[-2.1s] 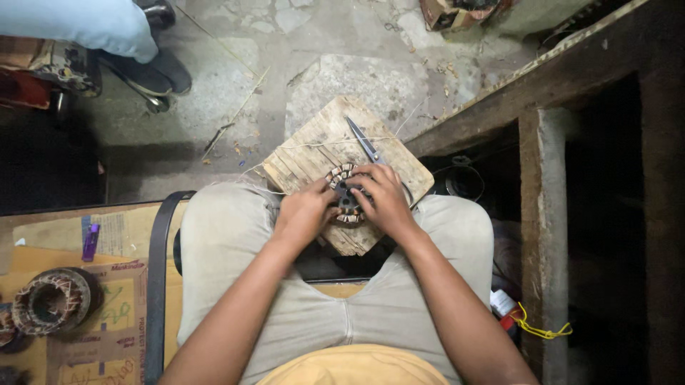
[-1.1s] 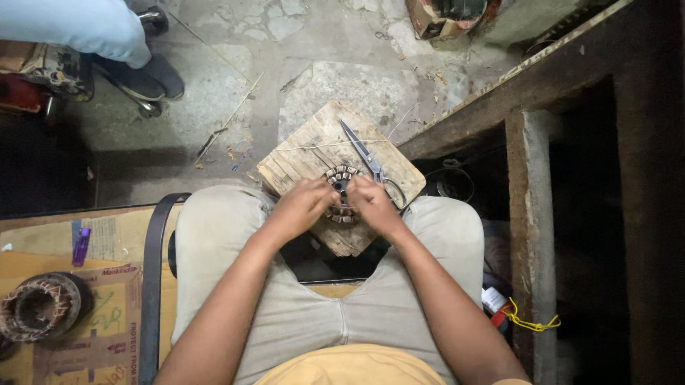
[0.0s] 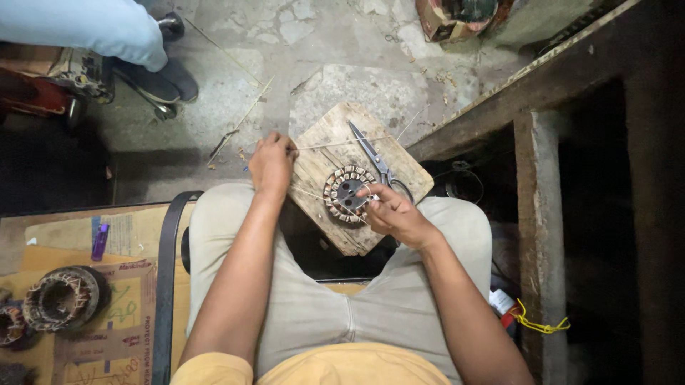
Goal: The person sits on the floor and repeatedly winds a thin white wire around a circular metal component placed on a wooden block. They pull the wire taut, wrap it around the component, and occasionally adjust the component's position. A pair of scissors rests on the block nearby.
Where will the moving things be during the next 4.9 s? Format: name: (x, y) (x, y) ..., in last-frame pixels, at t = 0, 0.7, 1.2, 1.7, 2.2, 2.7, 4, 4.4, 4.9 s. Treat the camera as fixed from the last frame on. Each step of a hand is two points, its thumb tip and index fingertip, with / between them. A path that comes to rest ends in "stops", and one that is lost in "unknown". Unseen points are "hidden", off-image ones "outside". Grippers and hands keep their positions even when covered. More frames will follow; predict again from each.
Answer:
thin white wire: (310, 182) (297, 195) (295, 185) (281, 173) (274, 184) (402, 209) (267, 150) (289, 182) (287, 180)
left hand: (297, 156)/(292, 150) (271, 159)/(267, 155) (228, 145)/(231, 145) (184, 141)/(181, 138) (193, 126)/(187, 121) (267, 155)/(237, 131) (118, 80)/(82, 46) (243, 171)/(239, 157) (254, 171)/(237, 146)
right hand: (374, 203)/(358, 200) (381, 305)/(366, 296) (416, 233)/(397, 200) (415, 182)/(406, 170) (392, 178)/(387, 169) (454, 187)/(448, 193) (383, 172)/(385, 157) (349, 207)/(351, 201) (335, 210)/(338, 205)

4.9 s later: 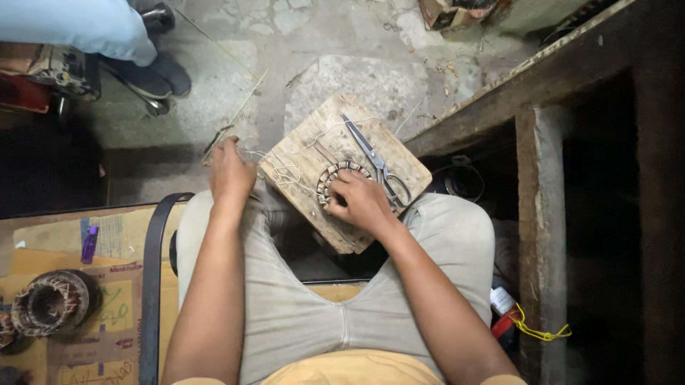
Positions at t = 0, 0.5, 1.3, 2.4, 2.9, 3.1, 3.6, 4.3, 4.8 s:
thin white wire: (283, 171) (286, 175) (288, 171) (303, 134) (286, 163) (254, 167) (289, 173) (253, 184) (322, 193)
left hand: (249, 161)/(231, 136) (199, 136)/(193, 149) (338, 207)/(333, 197) (281, 140)/(321, 167) (196, 111)/(207, 141) (216, 117)/(224, 144) (343, 186)/(344, 164) (103, 134)/(119, 128) (253, 136)/(224, 115)
right hand: (332, 202)/(335, 196) (336, 206)/(339, 199) (346, 190)/(350, 187) (330, 204)/(333, 196) (409, 210)/(383, 212) (465, 230)/(420, 238) (355, 192)/(339, 195) (401, 236)/(402, 248) (351, 191)/(354, 185)

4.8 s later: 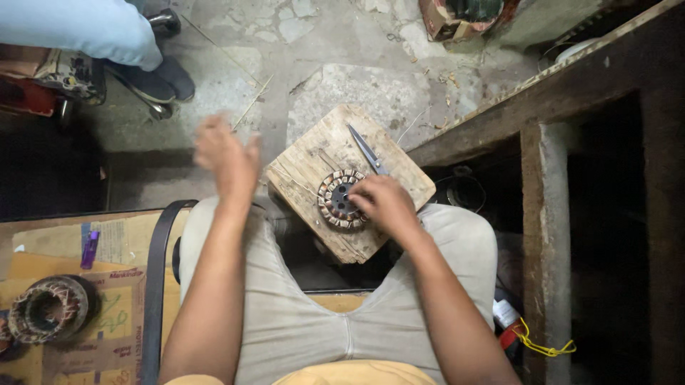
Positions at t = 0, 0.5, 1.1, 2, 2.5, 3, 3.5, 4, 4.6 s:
thin white wire: (326, 197) (328, 199) (332, 199) (339, 208) (354, 210) (355, 158) (298, 179) (301, 191) (294, 176)
left hand: (259, 138)/(230, 117) (322, 203)/(324, 192) (333, 198)/(331, 195) (342, 190)/(331, 208) (323, 162)/(320, 204) (262, 120)/(272, 154) (210, 126)/(215, 150) (186, 134)/(192, 149) (201, 119)/(202, 110)
right hand: (355, 195)/(358, 189) (333, 200)/(336, 194) (335, 208)/(339, 197) (348, 205)/(348, 217) (372, 209)/(367, 224) (465, 206)/(410, 185) (413, 216)/(409, 216) (458, 188)/(452, 189) (453, 172)/(475, 138)

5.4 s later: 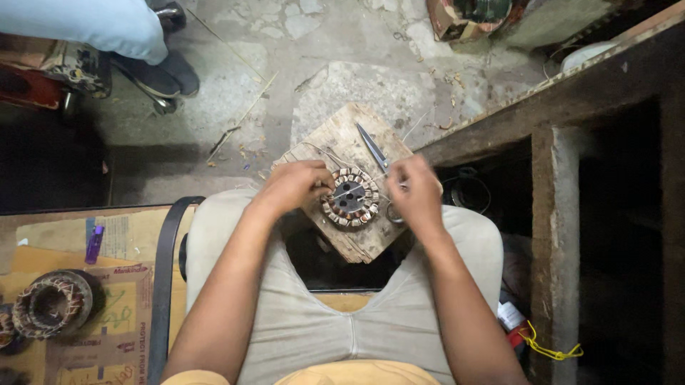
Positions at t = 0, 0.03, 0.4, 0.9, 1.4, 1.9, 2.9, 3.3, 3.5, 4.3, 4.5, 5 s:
thin white wire: (351, 189) (359, 185) (401, 193) (395, 147) (399, 175) (399, 175) (401, 177) (401, 177) (400, 177) (323, 186) (336, 192) (328, 196)
left hand: (325, 191)/(328, 183) (327, 194)/(330, 187) (328, 198)/(329, 193) (324, 197)/(327, 190) (324, 195)/(326, 189) (325, 193)/(322, 187) (326, 199)/(327, 194) (324, 197)/(324, 188) (327, 206)/(331, 185) (275, 132)/(286, 143) (276, 133)/(284, 154) (213, 119)/(225, 134)
right hand: (391, 172)/(394, 169) (402, 166)/(405, 163) (439, 151)/(442, 146) (369, 177)/(367, 165) (346, 194)/(346, 189) (333, 198)/(339, 193) (340, 194)/(341, 186) (332, 203)/(338, 198) (334, 201)/(340, 196) (353, 203)/(345, 220) (405, 231)/(362, 239) (496, 276)/(427, 249)

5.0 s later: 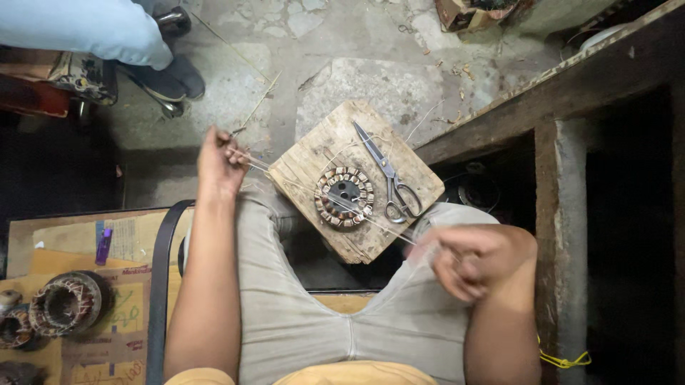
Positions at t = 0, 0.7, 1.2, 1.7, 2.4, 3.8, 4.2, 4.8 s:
thin white wire: (326, 196) (373, 199) (400, 180) (369, 181) (389, 175) (389, 173) (395, 187) (397, 186)
left hand: (217, 123)/(228, 138) (253, 136)/(239, 128) (321, 188)/(323, 178) (316, 196)/(319, 188) (320, 196)/(310, 187) (391, 291)/(387, 278) unknown
right hand: (494, 275)/(423, 248) (453, 145)/(468, 128) (344, 200)/(348, 197) (409, 173)/(410, 177) (395, 179)/(395, 170) (344, 192)/(340, 196) (322, 193)/(341, 201) (326, 188)/(345, 198)

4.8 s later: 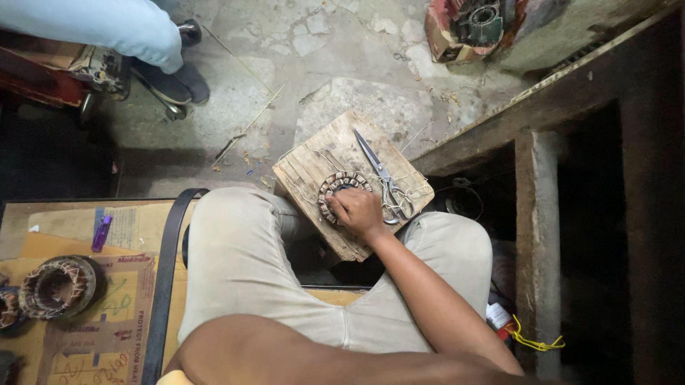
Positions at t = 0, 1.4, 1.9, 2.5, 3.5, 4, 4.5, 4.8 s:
thin white wire: (394, 197) (399, 196) (397, 188) (400, 189) (330, 177) (350, 210) (312, 163) (316, 170)
left hand: outside/(494, 383) (327, 199)/(332, 191) (326, 189)/(327, 181) (329, 201)/(332, 196) (258, 134)/(276, 165) (327, 160)/(328, 150) (252, 129)/(258, 146) (163, 129)/(184, 144)
right hand: (328, 196)/(344, 206) (355, 212)/(357, 206) (341, 203)/(343, 196) (345, 190)/(347, 186) (372, 218)/(367, 223) (379, 205)/(363, 190) (407, 205)/(391, 217) (487, 211)/(470, 222)

